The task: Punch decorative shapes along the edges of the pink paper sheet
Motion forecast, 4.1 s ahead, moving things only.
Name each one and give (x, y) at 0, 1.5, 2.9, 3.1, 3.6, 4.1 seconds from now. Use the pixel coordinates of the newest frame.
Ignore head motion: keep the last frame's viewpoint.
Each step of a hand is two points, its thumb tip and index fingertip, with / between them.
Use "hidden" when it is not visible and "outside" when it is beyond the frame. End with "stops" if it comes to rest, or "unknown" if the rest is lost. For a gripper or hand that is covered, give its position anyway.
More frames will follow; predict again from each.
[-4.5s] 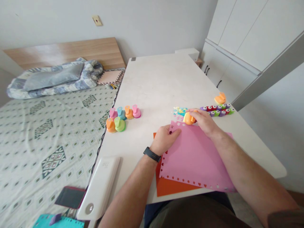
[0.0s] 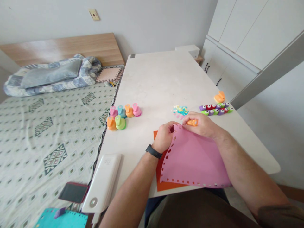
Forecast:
left hand: (183, 131)/(183, 127) (176, 118)/(175, 119) (166, 117)/(166, 116) (169, 123)/(173, 118) (169, 116)/(171, 116) (177, 132)/(178, 128)
right hand: (184, 126)/(184, 127) (185, 126)/(186, 127) (186, 127)/(185, 128) (185, 127)/(185, 128) (186, 127)/(185, 127) (190, 110)/(188, 113)

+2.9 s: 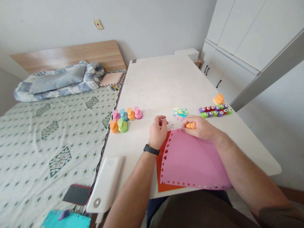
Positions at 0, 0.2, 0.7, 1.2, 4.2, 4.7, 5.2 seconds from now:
orange lever craft punch: (191, 125) (191, 126) (191, 125) (192, 121) (130, 123) stops
orange lever craft punch: (219, 99) (219, 99) (219, 99) (219, 99) (219, 99) (211, 101) (198, 104)
left hand: (167, 119)/(167, 119) (169, 126)/(173, 120) (169, 119)/(171, 118) (177, 133)/(177, 130) stops
right hand: (185, 129)/(184, 130) (185, 129)/(184, 130) (185, 129)/(184, 129) (189, 113)/(187, 115) (174, 98)/(177, 97) unknown

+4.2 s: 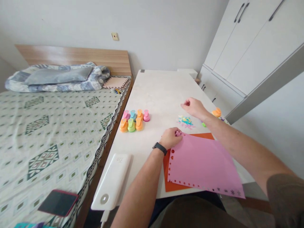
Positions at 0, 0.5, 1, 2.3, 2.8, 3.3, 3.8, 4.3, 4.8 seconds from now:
pink paper sheet: (203, 164) (204, 162) (204, 160) (201, 156) stops
orange lever craft punch: (217, 113) (212, 112) (205, 111) (192, 127) (192, 130) stops
left hand: (180, 137)/(182, 135) (181, 136)/(182, 134) (182, 135)/(183, 133) (183, 130)/(182, 130) stops

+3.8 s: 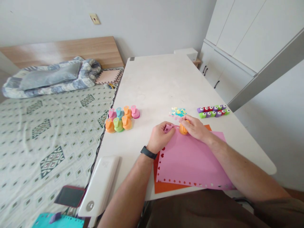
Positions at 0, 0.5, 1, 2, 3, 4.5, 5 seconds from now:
orange lever craft punch: (183, 129) (183, 129) (183, 129) (182, 128) (181, 128) (195, 117) (191, 128)
left hand: (174, 129)/(175, 126) (174, 129)/(175, 126) (174, 129)/(175, 127) (174, 129)/(175, 127) (174, 129)/(176, 127) (181, 138)/(182, 136) (184, 147)/(188, 144)
right hand: (181, 120)/(182, 125) (182, 120)/(182, 124) (181, 118)/(183, 125) (182, 117)/(179, 123) (181, 118)/(179, 123) (199, 106)/(194, 110) (188, 116)/(186, 123)

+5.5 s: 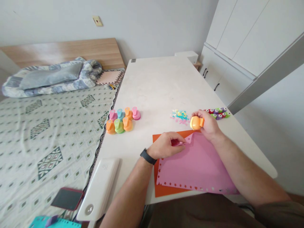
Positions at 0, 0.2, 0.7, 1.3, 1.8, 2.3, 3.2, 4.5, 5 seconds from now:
pink paper sheet: (195, 163) (195, 163) (194, 169) (191, 175) (189, 173) (190, 174) (190, 174) (190, 173) (198, 168)
orange lever craft punch: (196, 123) (197, 122) (184, 121) (138, 124) (135, 123) stops
left hand: (184, 147)/(187, 145) (183, 146)/(187, 144) (183, 146)/(185, 144) (181, 147)/(184, 142) (181, 145)/(186, 135) unknown
right hand: (198, 110)/(193, 118) (198, 109)/(193, 117) (182, 116)/(185, 115) (132, 125)/(138, 119) (131, 130)/(135, 120) (130, 128)/(136, 119) (132, 126)/(134, 120) (132, 119)/(136, 112) (188, 107)/(187, 102)

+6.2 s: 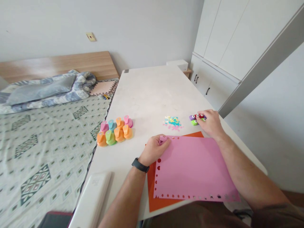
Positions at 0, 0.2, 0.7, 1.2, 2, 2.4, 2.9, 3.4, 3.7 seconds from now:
small purple craft punch: (192, 117) (192, 117) (192, 117) (187, 116) (182, 130) stops
right hand: (197, 117)/(197, 114) (196, 117)/(195, 115) (192, 116)/(192, 116) (188, 115)/(188, 114) (182, 133)/(181, 128) stops

